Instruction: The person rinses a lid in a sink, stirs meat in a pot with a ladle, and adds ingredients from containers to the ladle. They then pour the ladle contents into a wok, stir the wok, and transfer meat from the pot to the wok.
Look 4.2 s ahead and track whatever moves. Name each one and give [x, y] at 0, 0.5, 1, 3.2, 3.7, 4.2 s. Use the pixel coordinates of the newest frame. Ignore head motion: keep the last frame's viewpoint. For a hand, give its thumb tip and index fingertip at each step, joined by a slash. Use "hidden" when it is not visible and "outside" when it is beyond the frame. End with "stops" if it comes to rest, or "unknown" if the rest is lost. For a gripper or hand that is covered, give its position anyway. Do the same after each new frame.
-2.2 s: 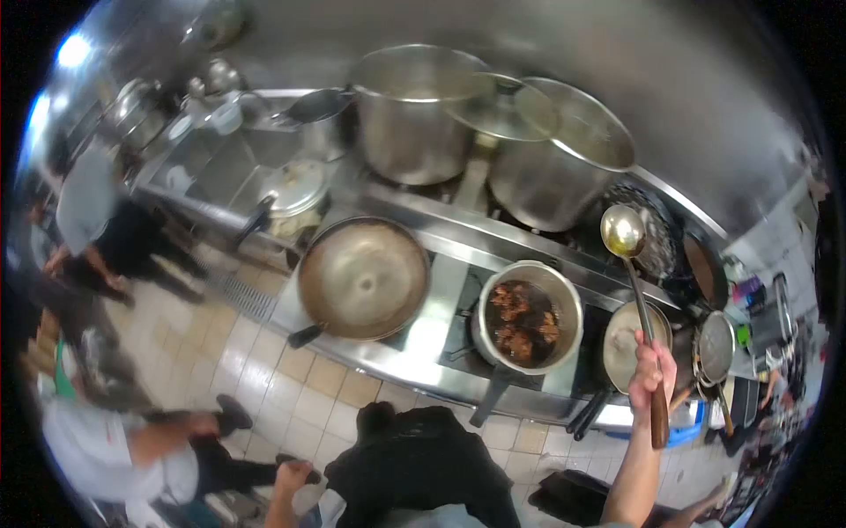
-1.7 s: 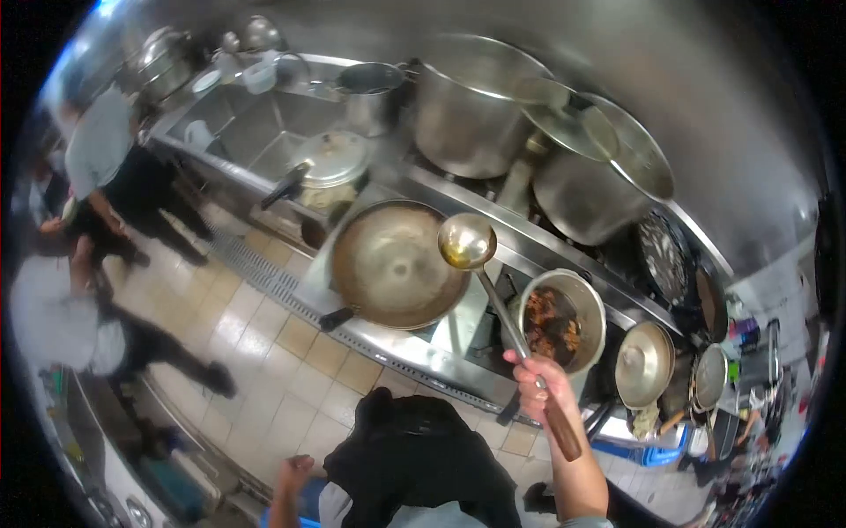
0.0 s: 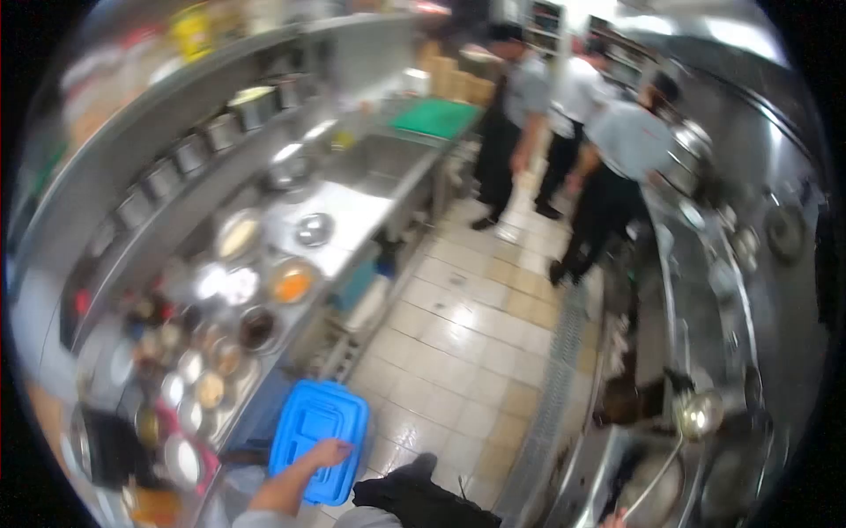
long-handled steel ladle: [674, 453] [592, 375] [498, 292] hidden [341, 177] [335, 163]

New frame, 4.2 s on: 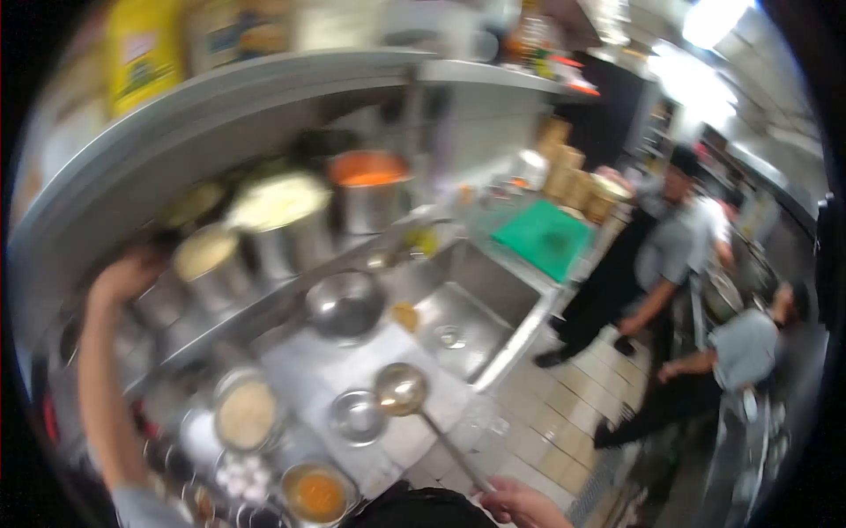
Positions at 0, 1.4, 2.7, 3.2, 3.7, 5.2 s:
long-handled steel ladle: [426, 418] [382, 430] [391, 425] [386, 427] [394, 435] [640, 517]
handful of chopped red onion: hidden [361, 399] [366, 396] [358, 395] [358, 401] [659, 491]
left hand: [158, 267]/[160, 257] [353, 395]/[364, 379] [211, 256]/[213, 250] [217, 256]/[224, 248] [214, 249]/[219, 240] [588, 424]/[607, 421]
right hand: [482, 498]/[473, 494] [444, 497]/[436, 493] [449, 500]/[443, 494] [446, 497]/[436, 491] [449, 496]/[446, 495] outside

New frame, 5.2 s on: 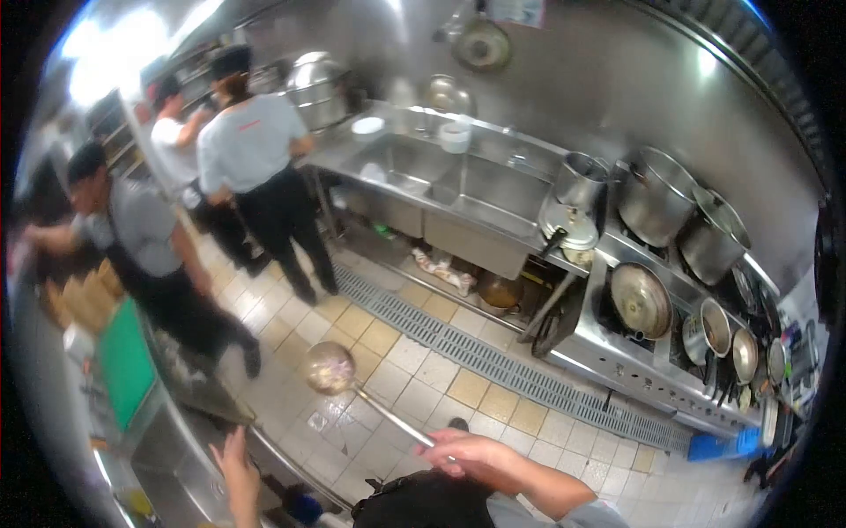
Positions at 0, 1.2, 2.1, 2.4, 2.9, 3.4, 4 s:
long-handled steel ladle: [370, 400] [559, 231] [591, 215] [589, 216] [581, 201] [578, 199] [580, 207]
handful of chopped red onion: [336, 372] [560, 216] [605, 193] [605, 194] [596, 183] stops
pinch of chopped garlic: [324, 376] [551, 211] [599, 205] [600, 209] [591, 194] [588, 191] [589, 200]
left hand: [242, 455]/[241, 427] [429, 203]/[430, 197] [511, 158]/[515, 164] [519, 166]/[518, 168] [496, 163]/[499, 169] [501, 152]/[499, 153] [514, 160]/[516, 170]
right hand: [426, 453]/[417, 450] [560, 275]/[555, 280] [563, 212]/[560, 220] [554, 207]/[552, 218] [548, 196]/[549, 203] [542, 196]/[545, 202] [544, 201]/[546, 209]

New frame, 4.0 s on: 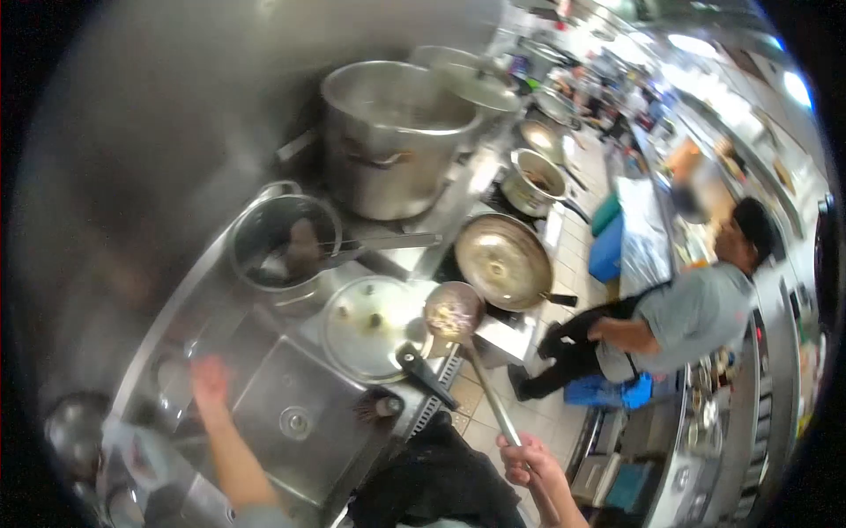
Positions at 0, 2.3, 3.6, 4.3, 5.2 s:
long-handled steel ladle: [473, 358] [553, 279] [565, 279] [570, 271] [557, 263]
handful of chopped red onion: [457, 318] hidden [535, 258] stops
left hand: [192, 356]/[203, 352] [385, 509]/[380, 512] [508, 495]/[506, 498] [534, 485]/[534, 485] [504, 495]/[504, 497]
right hand: [511, 447]/[505, 439] [589, 315]/[584, 306] [605, 299]/[600, 302] [617, 284]/[608, 275] [599, 301]/[589, 294]

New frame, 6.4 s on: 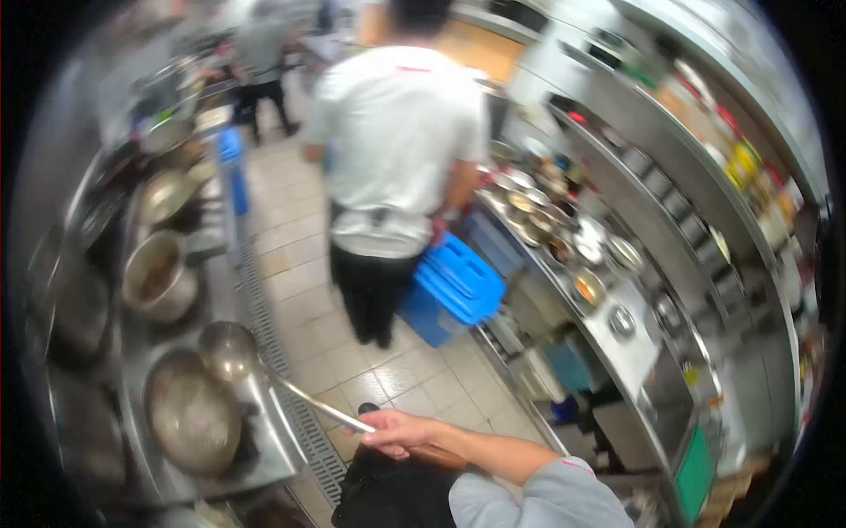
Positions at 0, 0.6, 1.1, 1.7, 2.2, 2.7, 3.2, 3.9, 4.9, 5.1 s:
long-handled steel ladle: [272, 378] [542, 353] [617, 342] [617, 296] [612, 275] [611, 278] [605, 276] stops
small metal sauce spoon: hidden hidden hidden hidden hidden [547, 253] [545, 262] [574, 264] [547, 259] [561, 259]
left hand: [327, 522]/[322, 520] [352, 469]/[344, 466] [451, 410]/[444, 405] [576, 253]/[580, 249] [579, 245]/[579, 244] [555, 235]/[554, 236] [551, 243]/[551, 245] [578, 251]/[582, 247] [553, 241]/[551, 242] [567, 243]/[565, 244]
right hand: [365, 438]/[348, 432] [557, 422]/[543, 417] [627, 394]/[616, 393] [628, 338]/[616, 340] [622, 299]/[610, 308] stops

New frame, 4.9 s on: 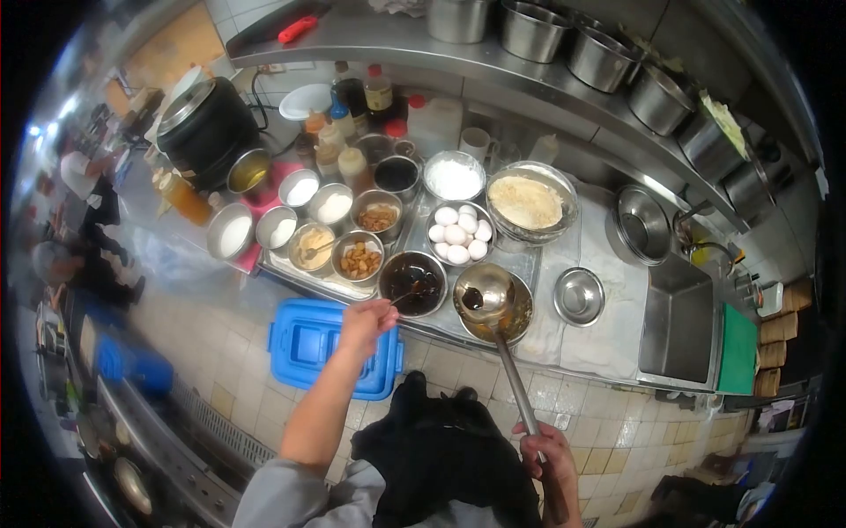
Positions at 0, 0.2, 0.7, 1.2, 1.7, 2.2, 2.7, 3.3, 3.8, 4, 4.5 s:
long-handled steel ladle: [502, 346] [504, 345] [519, 343] [513, 319] [465, 235] [438, 217] [449, 211] [471, 258] [449, 265] [438, 264] [444, 268]
small metal sauce spoon: [407, 294] [425, 290] [416, 283] [395, 295] stops
translucent squeeze bottle: [328, 157] [328, 157] [328, 157] [328, 157] [328, 157] [326, 153] [290, 109] [372, 356] [348, 263] [343, 245] [345, 246]
left hand: [386, 302]/[388, 298] [407, 306]/[407, 298] [413, 302]/[412, 290] [338, 212]/[336, 200] [335, 134]/[324, 129] [333, 129]/[325, 120] [274, 104]/[261, 90] [356, 341]/[351, 305] [343, 291]/[333, 238] [327, 268]/[330, 221] [317, 250]/[330, 223]
right hand: [531, 436]/[518, 430] [535, 433]/[521, 428] [553, 431]/[537, 424] [565, 421]/[547, 416] [513, 341]/[497, 345] [477, 313]/[466, 320] [502, 324]/[487, 323] [533, 371]/[516, 366] [527, 365]/[510, 363] [522, 365]/[505, 365] [519, 365]/[505, 366]

